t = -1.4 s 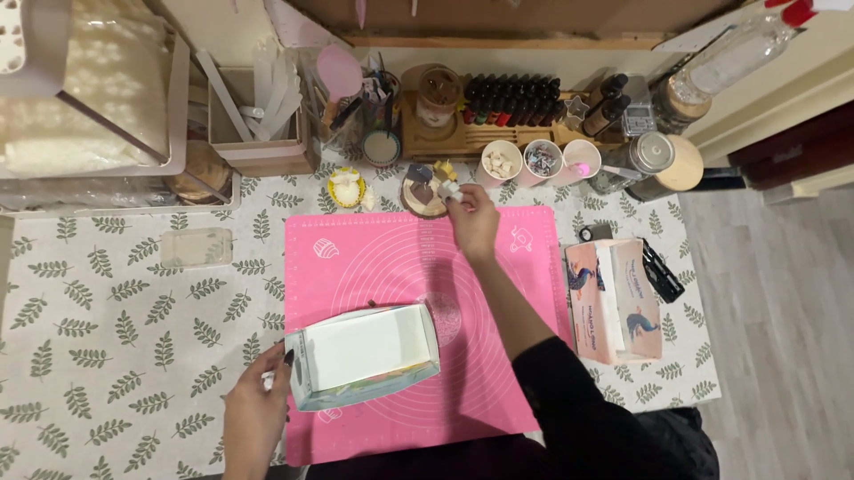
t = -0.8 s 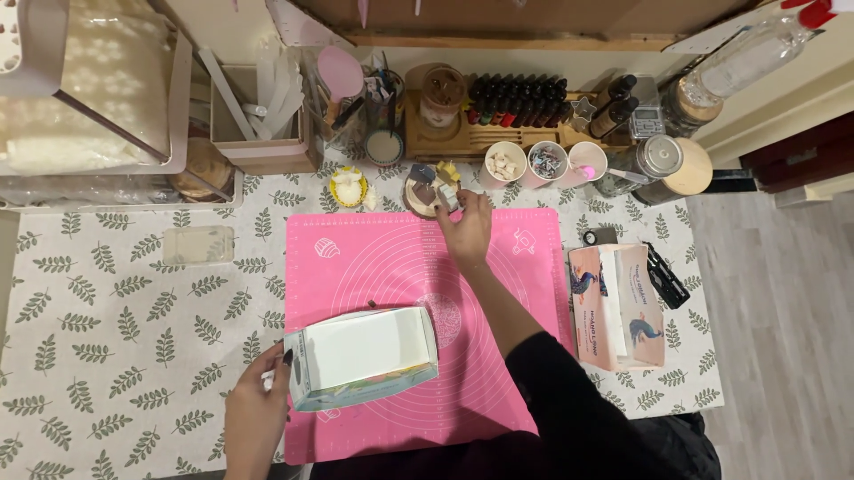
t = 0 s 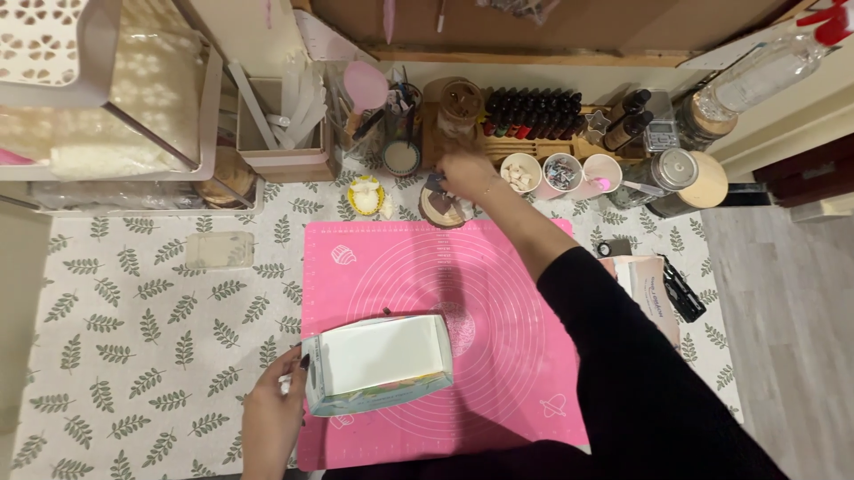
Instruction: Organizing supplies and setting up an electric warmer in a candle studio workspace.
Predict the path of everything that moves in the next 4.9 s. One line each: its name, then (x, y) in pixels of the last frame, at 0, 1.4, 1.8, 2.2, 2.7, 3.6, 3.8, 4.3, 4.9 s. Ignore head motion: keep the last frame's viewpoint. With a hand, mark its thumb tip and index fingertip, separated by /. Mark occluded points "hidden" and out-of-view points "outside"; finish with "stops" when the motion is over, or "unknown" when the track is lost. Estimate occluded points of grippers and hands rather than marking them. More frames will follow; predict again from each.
blue tissue pack: (379, 363) (382, 363) (383, 361) (381, 360) (379, 362) (366, 356) (347, 356) (383, 360) (482, 345)
pink peacock tissue pack: (643, 296) (643, 296) (643, 296) (643, 296) (643, 296) (643, 296) (643, 296) (648, 317) (640, 318)
crumpled white tissue: (284, 384) (286, 381) (288, 380) (288, 382) (287, 387) (277, 370) (255, 377) hidden hidden
left hand: (299, 366)/(296, 349) (303, 367)/(301, 347) (304, 368)/(301, 347) (305, 368)/(300, 350) (304, 372)/(298, 354) (284, 356)/(285, 340) (258, 363)/(260, 361) (314, 340)/(310, 335) (429, 334)/(415, 301)
right hand: (445, 184)/(441, 175) (464, 220)/(489, 210) (458, 217)/(470, 213) (472, 222)/(479, 211) (472, 195)/(477, 190) (430, 344)/(432, 307) (410, 340)/(409, 305) (580, 304)/(629, 297) (690, 329)/(679, 317)

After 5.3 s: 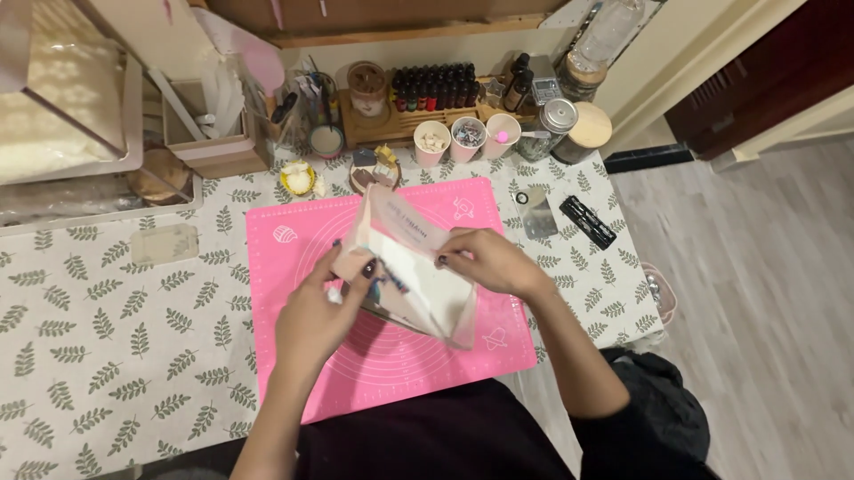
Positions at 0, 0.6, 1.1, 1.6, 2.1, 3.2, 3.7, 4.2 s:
blue tissue pack: (387, 307) (409, 290) (410, 284) (414, 291) (416, 296) hidden (195, 259) (192, 239)
pink peacock tissue pack: (408, 267) (410, 291) (410, 291) (412, 297) (414, 302) hidden (198, 265) (197, 244)
clear plastic case: (164, 244) (164, 244) (164, 244) (164, 244) (164, 244) (155, 259) (452, 281) (438, 236)
left hand: (366, 272)/(336, 244) (374, 304)/(347, 294) (393, 294)/(389, 287) (379, 292)/(380, 282) (356, 303)/(345, 303) unknown
right hand: (446, 261)/(440, 262) (439, 283)/(438, 285) (426, 297)/(416, 290) (431, 317)/(419, 277) (472, 297)/(485, 271) (183, 280)/(178, 238) (445, 299)/(476, 272) (441, 260)/(463, 225)

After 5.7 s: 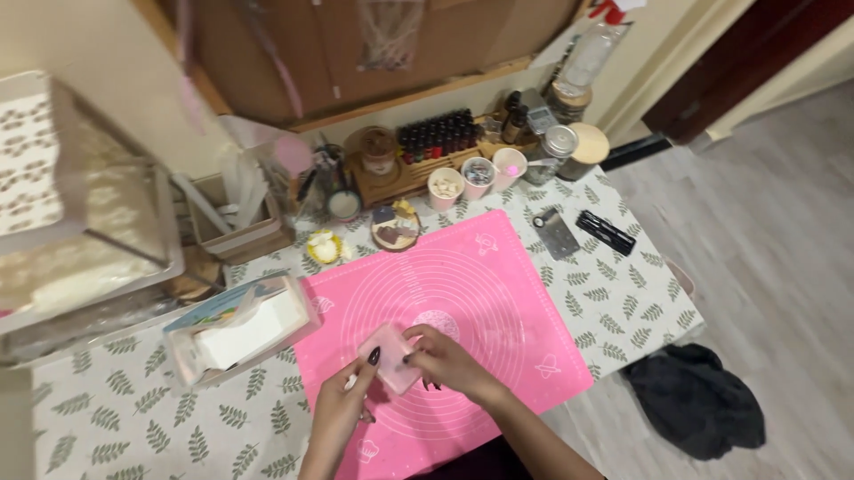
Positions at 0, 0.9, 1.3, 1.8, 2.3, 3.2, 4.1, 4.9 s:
clear plastic case: (392, 357) (531, 239) (515, 234) (447, 190) stops
paper cup of wax chunks: (444, 187) (464, 172) (445, 182) (425, 335) (439, 306) (442, 171) (452, 162) (452, 162)
crumpled white tissue: (350, 383) hidden hidden (425, 353) (437, 327) hidden (447, 316) (454, 305)
left hand: (372, 364)/(377, 364) (479, 206)/(451, 162) (463, 196)/(426, 174) (441, 325)/(394, 305) (462, 319)/(414, 285) (456, 185)/(428, 172) (458, 302)/(427, 280) (466, 292)/(438, 271)
right hand: (412, 358)/(405, 340) (517, 263)/(515, 264) (503, 259)/(496, 261) (433, 209)/(431, 220) (496, 214)/(484, 221) (482, 181)/(478, 186) (508, 170)/(500, 172) (520, 201)/(522, 191)

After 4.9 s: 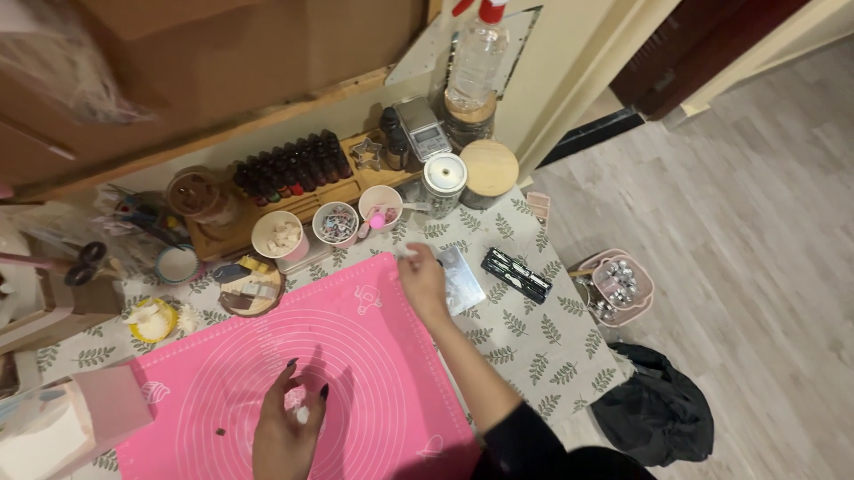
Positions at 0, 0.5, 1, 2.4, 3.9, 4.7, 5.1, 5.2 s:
paper cup of metal wick tabs: (336, 224) (336, 224) (336, 224) (336, 224) (344, 230) (351, 241) stops
shiny metal plate with hole: (458, 280) (452, 272) (411, 320) (376, 382) stops
slim black box: (516, 276) (516, 276) (516, 276) (336, 191) (331, 202) stops
crumpled white tissue: (302, 415) (333, 397) (380, 370) (339, 427) (341, 254) (339, 263) stops
left hand: (319, 395)/(289, 366) (353, 380)/(327, 349) (405, 356)/(406, 349) (348, 414)/(330, 391) (348, 247)/(342, 246) (350, 258)/(341, 246) stops
right hand: (406, 259)/(414, 243) (447, 303)/(488, 285) (440, 334)/(433, 330) (375, 199)/(359, 166) (366, 206)/(357, 175) (364, 209)/(360, 181) stops

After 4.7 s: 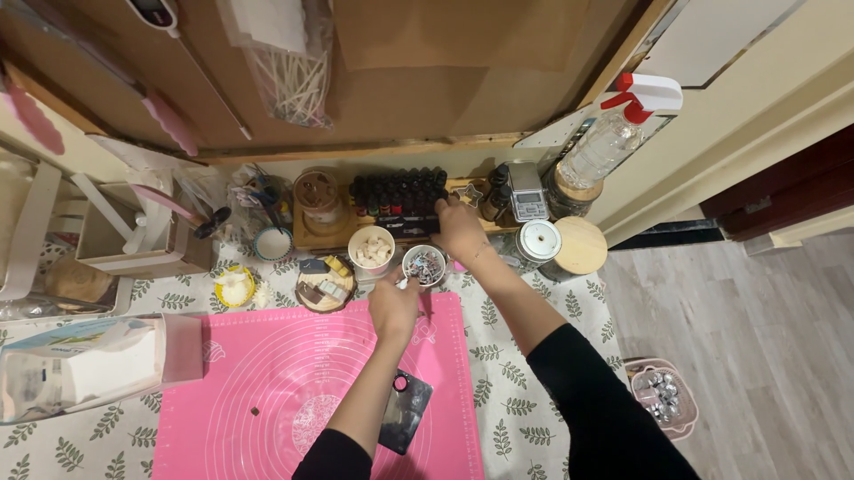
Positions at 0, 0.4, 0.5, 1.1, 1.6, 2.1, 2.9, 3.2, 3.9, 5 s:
crumpled white tissue: (402, 283) (401, 283) (400, 282) (398, 277) (400, 281) (311, 430) outside outside outside (242, 459)
left hand: (414, 281)/(407, 267) (414, 280)/(405, 266) (414, 280)/(405, 266) (412, 273)/(401, 255) (412, 270)/(396, 254) (331, 408)/(332, 399) outside outside outside outside
right hand: (435, 238)/(440, 211) (435, 239)/(443, 210) (440, 239)/(445, 213) (471, 216)/(476, 202) (473, 276)/(482, 266) (461, 268)/(471, 261) outside outside outside (241, 432)/(243, 424)

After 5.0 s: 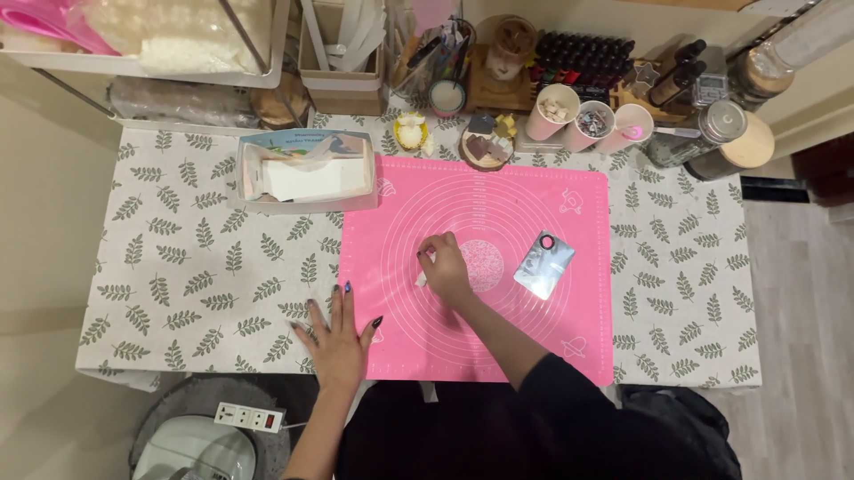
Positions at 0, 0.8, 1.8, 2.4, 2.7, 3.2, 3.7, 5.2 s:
crumpled white tissue: (423, 275) (583, 372) (694, 463) (670, 440) (646, 436) hidden hidden hidden
black trash bag: (681, 427) (681, 427) (681, 427) (694, 429) (678, 425) (720, 432) (793, 405) (793, 405)
steel wax melting pot: hidden hidden (700, 290) (700, 290) (700, 290) (700, 290) (680, 293) (662, 374)
electric warmer with cord: hidden hidden (703, 298) (703, 298) (703, 298) (703, 298) (703, 298) (698, 280)
left hand: (374, 325)/(344, 290) (498, 313)/(486, 282) (776, 391)/(775, 372) (684, 405)/(702, 382) (662, 436)/(656, 434) (670, 464)/(663, 460) (668, 405)/(659, 383) (625, 306)/(616, 304)
right hand: (423, 253)/(424, 247) (612, 363)/(608, 356) (708, 454)/(701, 454) (679, 416)/(675, 416) (648, 442)/(645, 447) (694, 421)/(692, 424) (686, 322)/(689, 317) (652, 421)/(655, 427)

